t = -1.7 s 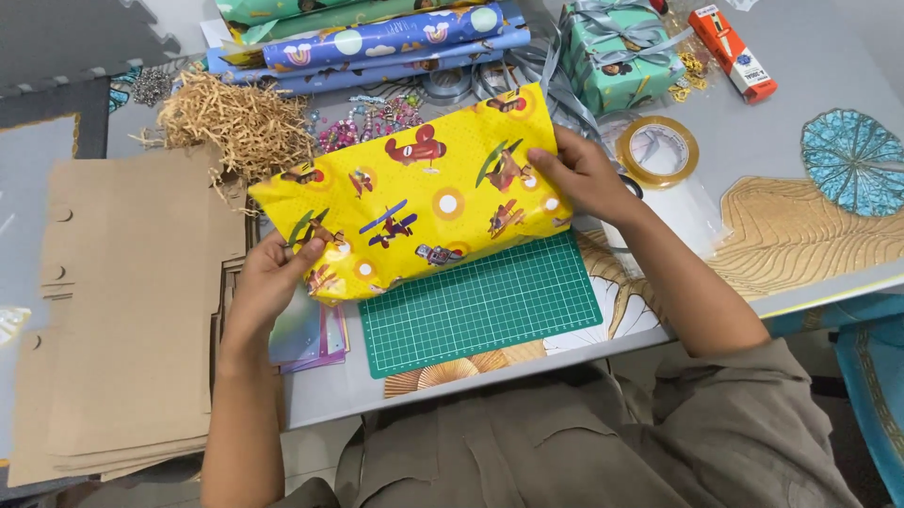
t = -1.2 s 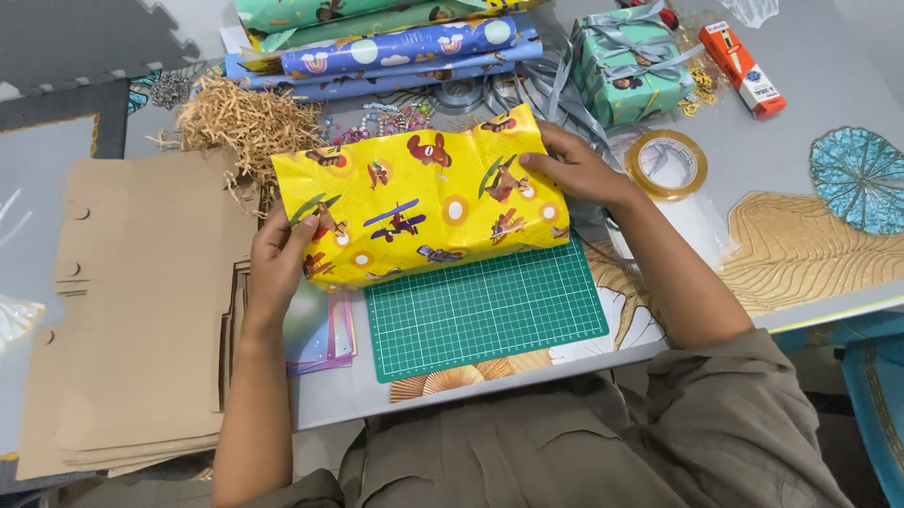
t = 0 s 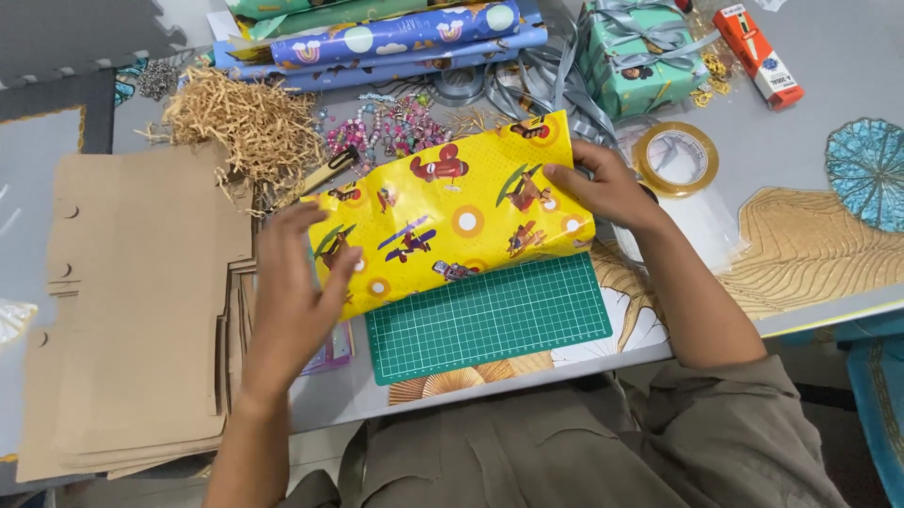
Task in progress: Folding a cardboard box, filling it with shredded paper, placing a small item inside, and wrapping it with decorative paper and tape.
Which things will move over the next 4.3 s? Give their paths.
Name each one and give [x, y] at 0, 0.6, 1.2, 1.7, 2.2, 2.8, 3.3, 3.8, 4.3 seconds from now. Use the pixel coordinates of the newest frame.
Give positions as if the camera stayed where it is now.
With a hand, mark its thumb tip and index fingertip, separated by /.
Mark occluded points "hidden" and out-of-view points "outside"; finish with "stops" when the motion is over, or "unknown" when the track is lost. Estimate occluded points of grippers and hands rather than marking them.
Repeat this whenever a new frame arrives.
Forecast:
yellow airplane-print wrapping paper around a box: [449, 216] [452, 221] [456, 234] [447, 236] [451, 237] [452, 234] [456, 234] stops
left hand: [353, 249]/[323, 217] [419, 180]/[411, 168] [423, 180]/[419, 170] [344, 186]/[342, 176] [320, 209]/[302, 187] [321, 212]/[329, 205] [428, 196]/[420, 164] [423, 189]/[421, 173] [419, 193]/[406, 174]
right hand: [542, 180]/[530, 160] [560, 163]/[582, 108] [469, 210]/[458, 180] [470, 217]/[470, 164] [497, 193]/[510, 131] [568, 166]/[558, 158] [563, 166]/[554, 161] [566, 169]/[576, 116] [557, 183]/[548, 155]

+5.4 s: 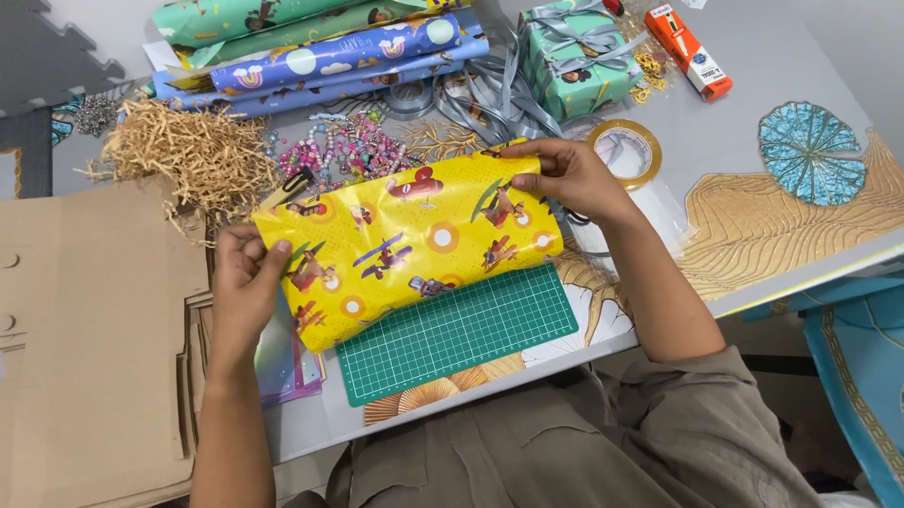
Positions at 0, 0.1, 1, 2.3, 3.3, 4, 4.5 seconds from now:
left hand: [287, 243]/[273, 228] [286, 246]/[253, 221] [286, 304]/[288, 303] [376, 221]/[370, 200] [372, 218]/[379, 200] [318, 254]/[330, 212] [296, 216]/[295, 173]
right hand: [506, 185]/[496, 157] [511, 189]/[501, 163] [541, 207]/[533, 198] [441, 199]/[450, 190] [424, 200]/[437, 187] [422, 214]/[441, 203] [421, 215]/[440, 206]

